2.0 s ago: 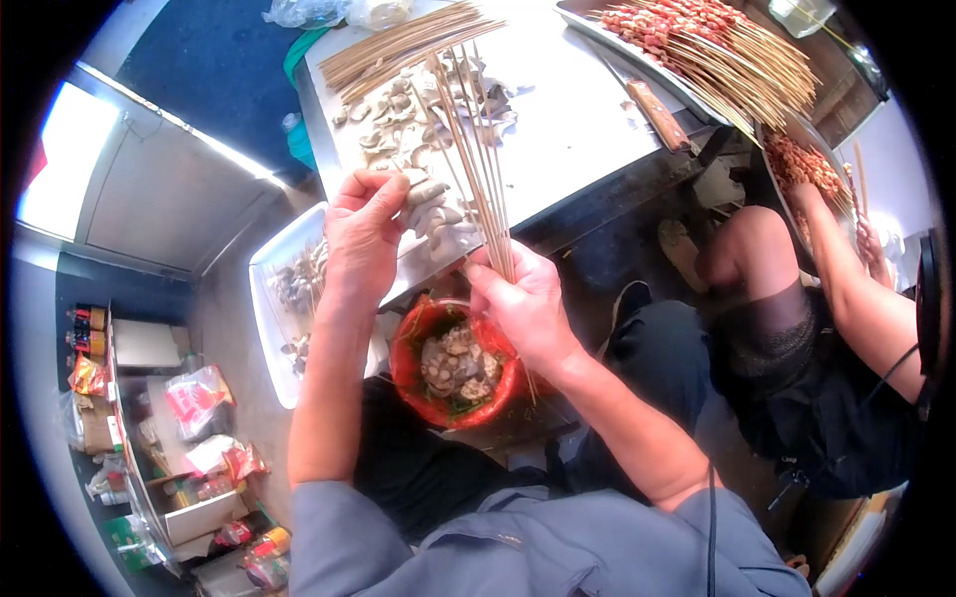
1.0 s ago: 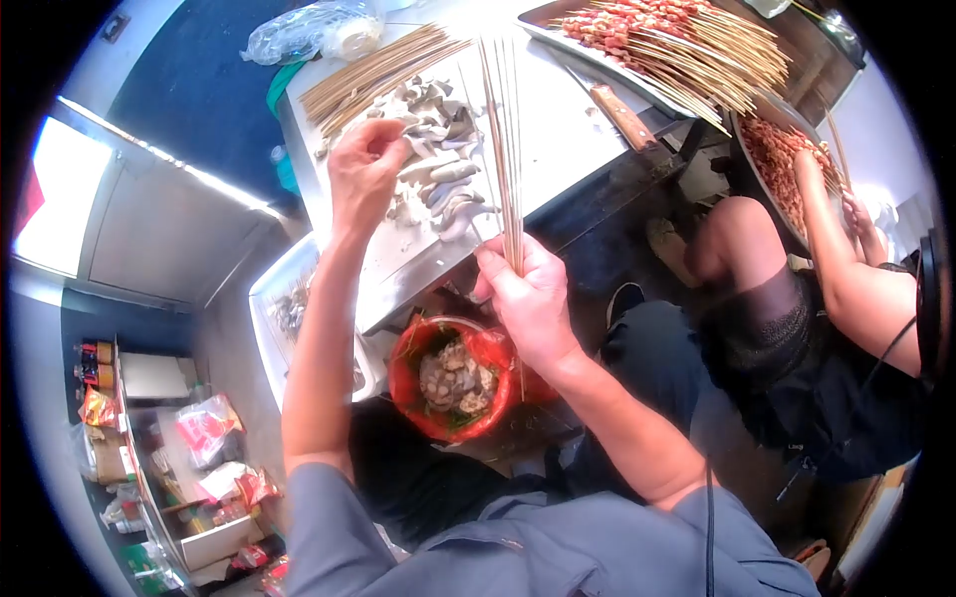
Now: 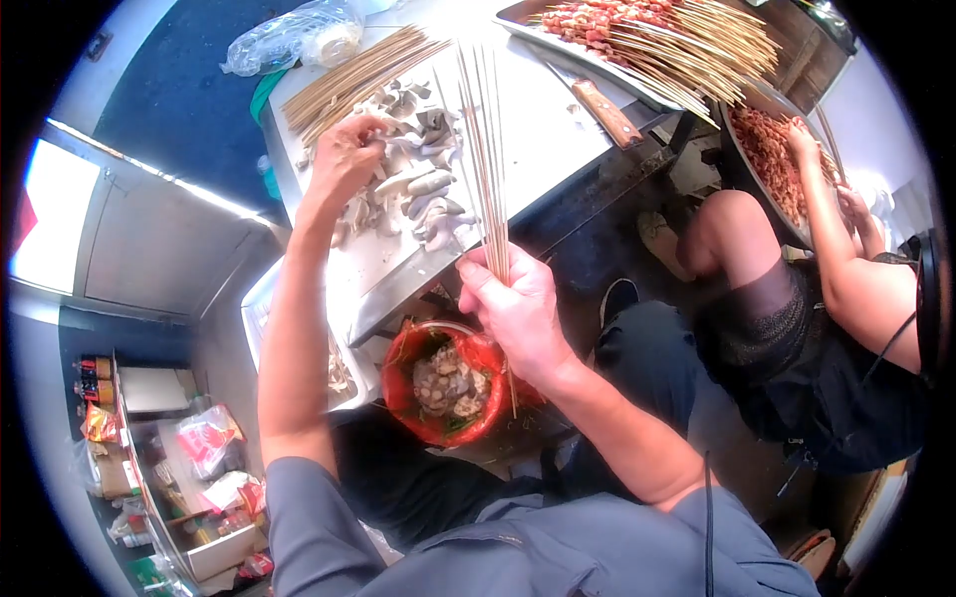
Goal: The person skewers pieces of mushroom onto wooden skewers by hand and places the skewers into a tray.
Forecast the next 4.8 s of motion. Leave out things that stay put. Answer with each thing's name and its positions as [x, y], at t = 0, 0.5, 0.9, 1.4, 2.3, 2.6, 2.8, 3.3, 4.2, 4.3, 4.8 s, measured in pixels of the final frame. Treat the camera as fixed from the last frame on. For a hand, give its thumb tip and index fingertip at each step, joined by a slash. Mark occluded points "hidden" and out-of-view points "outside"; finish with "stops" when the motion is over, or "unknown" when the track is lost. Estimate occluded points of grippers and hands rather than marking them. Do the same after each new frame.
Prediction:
bundle of bare wooden skewers: [487, 172] [469, 180] [452, 192] [452, 188] [456, 190] [475, 180] [465, 184] [453, 169] [350, 249] [349, 254] [343, 262]
skewer loaded with mushroom pieces: [423, 203] [409, 216] [397, 229] [404, 228] [415, 236] [442, 247] [428, 244] [389, 200] [257, 260] [258, 266] [289, 266]
gray mushroom piece: [376, 131] [379, 156] [372, 170] [388, 195] hidden hidden hidden hidden hidden hidden hidden
left hand: [377, 148]/[384, 132] [359, 156]/[362, 153] [348, 174]/[354, 168] [370, 204]/[372, 201] [389, 200]/[396, 198] [418, 213]/[422, 212] [402, 206]/[408, 203] [350, 197]/[354, 190] [235, 255]/[240, 237] [238, 262]/[242, 246] [255, 261]/[271, 243]
right hand: [468, 264]/[463, 272] [458, 275]/[452, 283] [447, 284]/[443, 292] [447, 285]/[443, 292] [448, 278]/[437, 281] [459, 272]/[446, 267] [452, 270]/[445, 280] [452, 265]/[449, 271] [410, 317]/[424, 330] [409, 324]/[427, 333] [396, 336]/[404, 344]

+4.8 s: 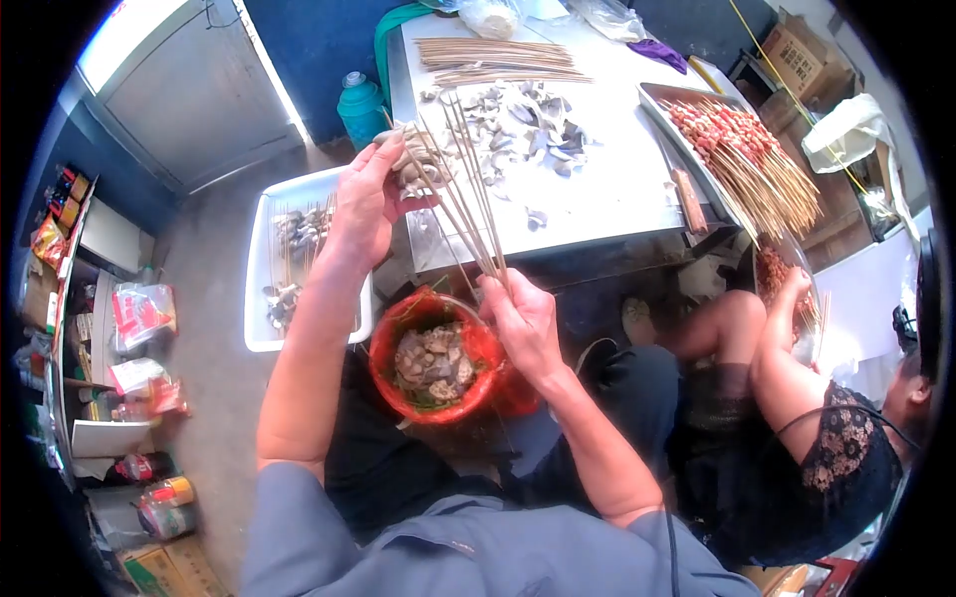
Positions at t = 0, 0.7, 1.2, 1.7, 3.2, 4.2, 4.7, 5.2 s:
bundle of bare wooden skewers: [475, 194] [512, 193] [520, 198] [511, 199] [508, 198] [519, 191] [529, 192] [536, 188]
skewer loaded with mushroom pieces: [418, 167] [430, 163] [420, 158] [403, 154] [415, 154] [446, 170] [464, 184] [480, 191]
left hand: [394, 141]/[411, 138] [425, 148]/[425, 136] [404, 142]/[411, 132] [394, 148]/[391, 131] [410, 150]/[406, 128] [415, 144]/[422, 138] [438, 162]/[442, 154] [455, 173]/[458, 158]
right hand: [490, 281]/[485, 293] [505, 279]/[503, 277] [505, 286]/[514, 290] [504, 285]/[509, 298] [503, 283]/[505, 294] [513, 278]/[518, 286] stops

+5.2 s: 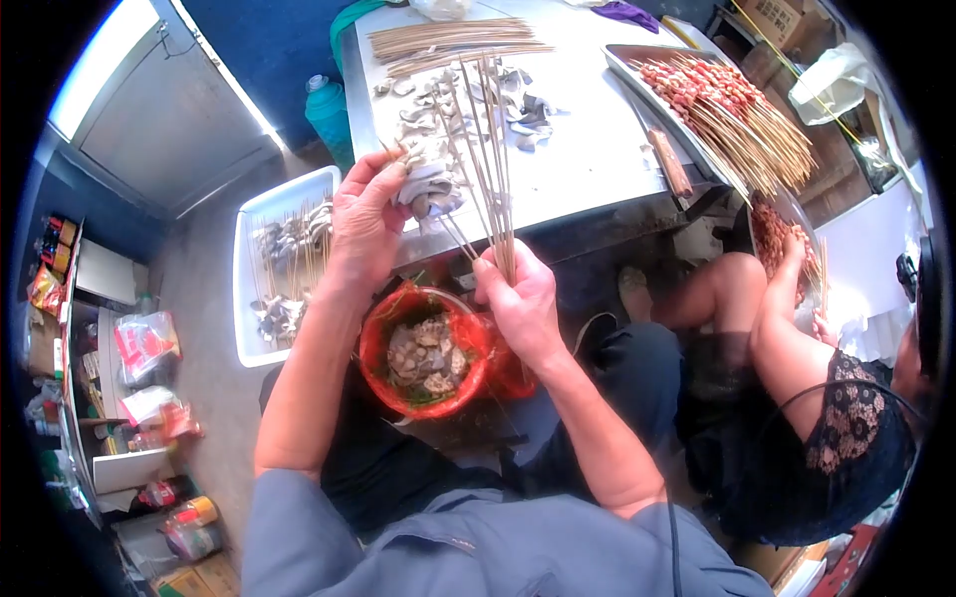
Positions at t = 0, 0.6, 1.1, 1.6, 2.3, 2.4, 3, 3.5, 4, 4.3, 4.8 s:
bundle of bare wooden skewers: [490, 170] [477, 163] [486, 166] [492, 222] [484, 180] [478, 178] [475, 187] [494, 198] [497, 198] [514, 189] [507, 184]
skewer loaded with mushroom pieces: [429, 182] [415, 182] [422, 177] [396, 180] [410, 178] [406, 180] [416, 196] [432, 212] [440, 220] [451, 230] [452, 223]
left hand: [398, 168]/[402, 152] [389, 192]/[392, 142] [417, 180]/[409, 140] [375, 156]/[377, 131] [383, 157]/[398, 141] [376, 153]/[394, 142] [390, 173]/[397, 158] [408, 175]/[418, 168] [417, 186]/[435, 175] [426, 187]/[443, 179] [431, 179]/[448, 174]
right hand: [482, 262]/[485, 272] [474, 270]/[479, 273] [478, 261]/[477, 267] [479, 268]/[477, 278] [478, 271]/[478, 281] [476, 272]/[476, 281] [475, 280]/[474, 285] [479, 290]/[476, 295] [474, 294]/[472, 296] [477, 282]/[475, 287] [489, 267]/[489, 261]

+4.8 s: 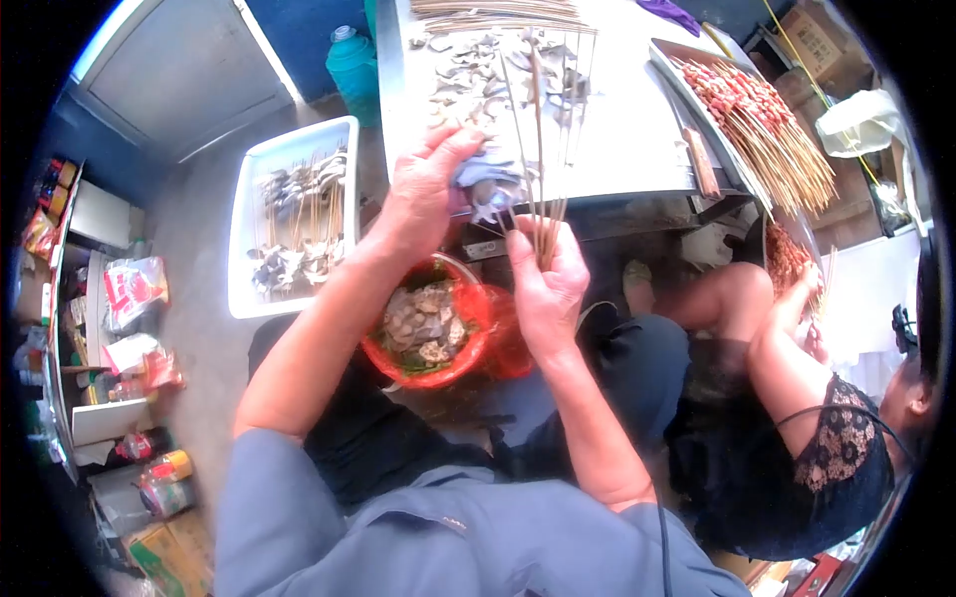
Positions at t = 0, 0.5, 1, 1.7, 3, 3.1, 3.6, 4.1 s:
bundle of bare wooden skewers: [548, 152] [551, 143] [460, 158] [393, 203] [533, 145] [529, 140] [495, 151] [451, 176]
skewer loaded with mushroom pieces: [487, 182] [504, 206] [257, 137] [322, 175] hidden hidden hidden hidden
left hand: [473, 132]/[490, 131] [505, 196]/[513, 187] [254, 124]/[250, 115] [313, 170]/[299, 166] [499, 398]/[492, 395] [515, 397]/[507, 395] [481, 418]/[488, 415] [493, 407]/[504, 398]
right hand: [518, 234]/[518, 229] [512, 238]/[500, 231] [464, 253]/[459, 265] [434, 273]/[439, 281] [536, 242]/[530, 262] [536, 245]/[529, 264] [512, 245]/[501, 260] [477, 251]/[477, 270]

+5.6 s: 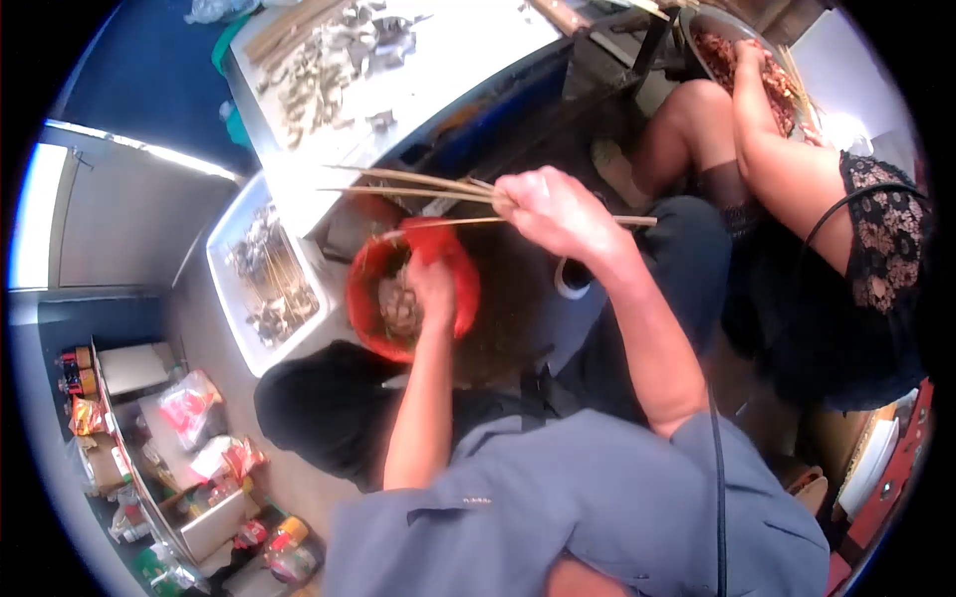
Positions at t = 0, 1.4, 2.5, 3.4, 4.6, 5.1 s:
bundle of bare wooden skewers: [441, 188] [480, 128] [472, 74] [451, 90] [435, 86] [376, 144]
single wooden skewer: hidden hidden [443, 83] [426, 87] [413, 92] [358, 149]
gray mushroom piece: hidden hidden hidden [312, 63] [323, 57] [305, 119]
left hand: [432, 248]/[430, 237] [459, 276]/[498, 268] [328, 34]/[340, 16] [315, 62]/[312, 58] [313, 45]/[314, 43] [291, 110]/[301, 100]
right hand: [505, 202]/[516, 205] [451, 167]/[433, 189] [463, 157]/[461, 156] [454, 172]/[454, 173] [443, 184]/[451, 181] [411, 234]/[428, 228]

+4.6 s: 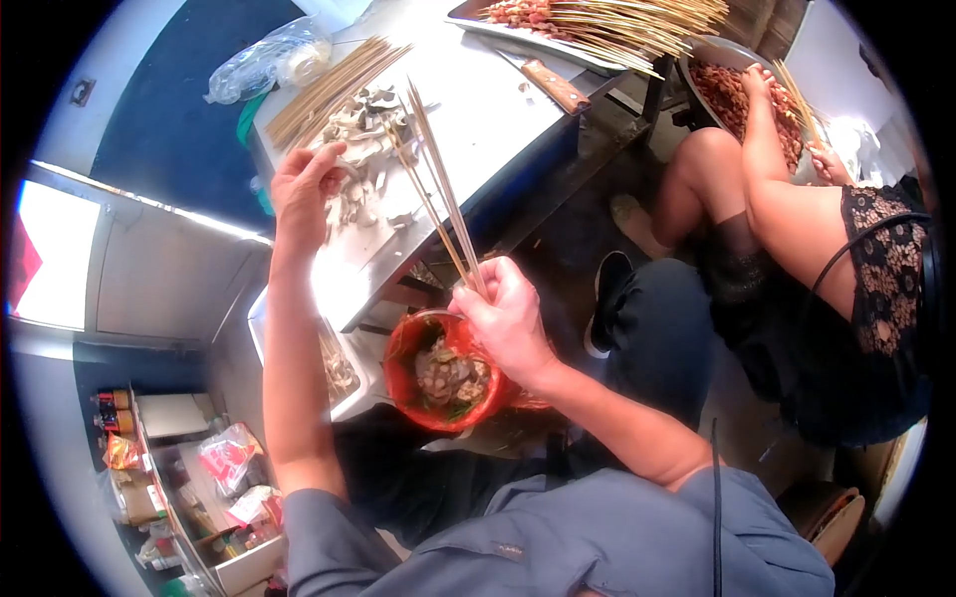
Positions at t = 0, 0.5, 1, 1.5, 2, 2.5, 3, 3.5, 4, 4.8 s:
bundle of bare wooden skewers: [445, 194] [398, 250] [378, 269] [387, 241] [378, 249] [374, 253] [368, 255] [399, 215] [468, 181] [410, 222]
single wooden skewer: [426, 201] [383, 255] [368, 275] [362, 280] [354, 287] [348, 290] [346, 291] [390, 274] [432, 222] [384, 264]
gray mushroom piece: [341, 161] [332, 226] [324, 249] [315, 243] [306, 241] [294, 239] [285, 245] [367, 251] hidden hidden
gray mushroom piece: hidden hidden hidden hidden hidden hidden hidden hidden [368, 165] [336, 225]
left hand: [329, 150]/[330, 148] [318, 219]/[325, 208] [317, 239]/[323, 231] [307, 249]/[312, 238] [288, 259]/[290, 255] [277, 259]/[278, 258] [267, 262]/[267, 261] [348, 256]/[349, 257] [373, 166]/[367, 170] [324, 223]/[320, 218]
right hand: [461, 289]/[468, 284] [437, 331]/[452, 325] [425, 336]/[436, 333] [421, 320]/[428, 323] [420, 323]/[425, 327] [417, 327]/[422, 331] [415, 325]/[419, 331] [428, 301]/[432, 308] [463, 262]/[465, 270] [437, 306]/[441, 312]

